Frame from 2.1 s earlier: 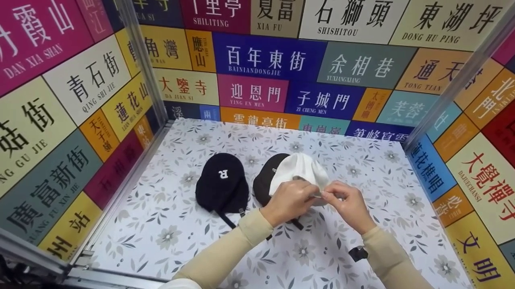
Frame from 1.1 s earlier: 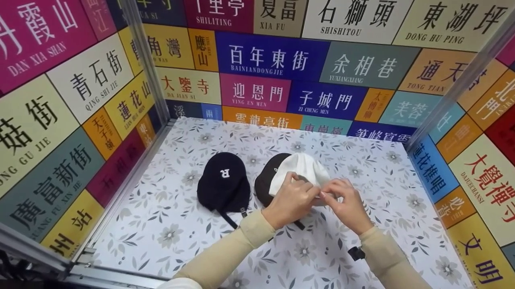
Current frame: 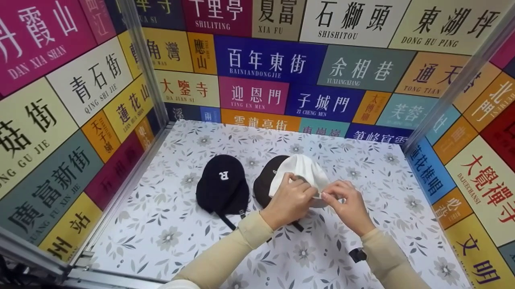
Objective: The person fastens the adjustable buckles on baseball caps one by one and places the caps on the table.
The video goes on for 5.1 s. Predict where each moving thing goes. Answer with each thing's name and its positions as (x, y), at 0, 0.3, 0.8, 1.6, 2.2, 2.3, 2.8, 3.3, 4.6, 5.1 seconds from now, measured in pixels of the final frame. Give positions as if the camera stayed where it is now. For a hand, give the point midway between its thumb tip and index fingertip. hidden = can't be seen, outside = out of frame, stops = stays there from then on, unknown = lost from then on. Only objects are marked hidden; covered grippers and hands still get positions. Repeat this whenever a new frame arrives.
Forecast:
white baseball cap: (301, 174) (301, 174) (301, 174) (300, 175) (301, 176) (301, 176) (300, 176) (300, 177) (302, 198) (312, 201)
left hand: (318, 192) (318, 193) (322, 195) (322, 195) (320, 194) (320, 195) (321, 196) (317, 195) (314, 214) (316, 209)
right hand: (327, 192) (326, 191) (322, 192) (323, 192) (324, 193) (324, 193) (323, 194) (324, 195) (300, 178) (308, 185)

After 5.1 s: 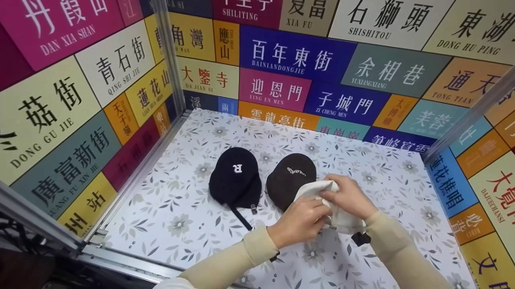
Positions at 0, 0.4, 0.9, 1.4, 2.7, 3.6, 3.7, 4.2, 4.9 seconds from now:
white baseball cap: (328, 203) (339, 188) (362, 162) (360, 183) (361, 190) (370, 183) stops
left hand: (332, 212) (336, 217) (333, 214) (327, 211) (328, 212) (329, 206) (329, 205) (330, 202) (319, 200)
right hand: (326, 187) (344, 165) (372, 141) (369, 166) (364, 177) (369, 182) (368, 189) (360, 210) (359, 190)

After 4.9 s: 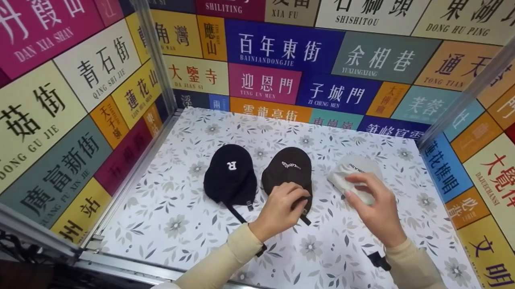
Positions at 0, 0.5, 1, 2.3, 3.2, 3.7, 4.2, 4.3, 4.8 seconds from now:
brown baseball cap: (287, 174) (287, 174) (287, 174) (287, 175) (284, 172) (282, 170) (291, 159) (293, 158) (306, 169)
left hand: (312, 194) (300, 193) (297, 188) (306, 191) (305, 196) (301, 192) (295, 190) (294, 190) (291, 188)
right hand: (350, 182) (325, 146) (292, 153) (288, 187) unknown

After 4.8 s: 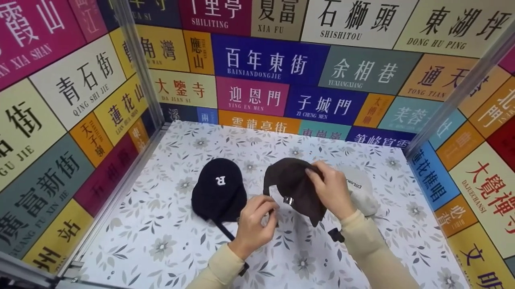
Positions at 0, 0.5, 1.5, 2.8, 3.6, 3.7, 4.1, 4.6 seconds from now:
brown baseball cap: (295, 185) (303, 206) (308, 208) (319, 205) (293, 206) (291, 213) (301, 226) (297, 233)
left hand: (281, 204) (290, 223) (304, 225) (307, 198) (319, 212) (318, 211) (307, 204) (300, 201)
right hand: (312, 166) (314, 182) (319, 179) (303, 219) (306, 205) (304, 206) (299, 208) (296, 204)

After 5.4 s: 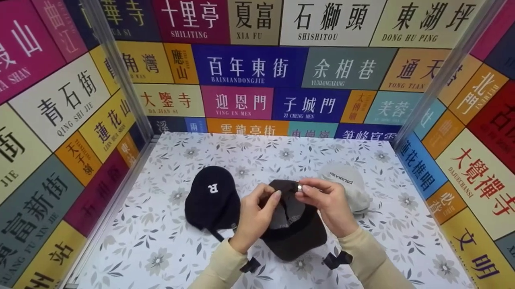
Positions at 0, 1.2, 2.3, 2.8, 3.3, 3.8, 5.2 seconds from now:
brown baseball cap: (291, 220) (284, 207) stops
left hand: (284, 191) (294, 191) (298, 195) (297, 202) (297, 202) (302, 206) (303, 204)
right hand: (306, 181) (307, 188) (305, 193) (303, 198) (302, 196) (302, 196) (306, 205)

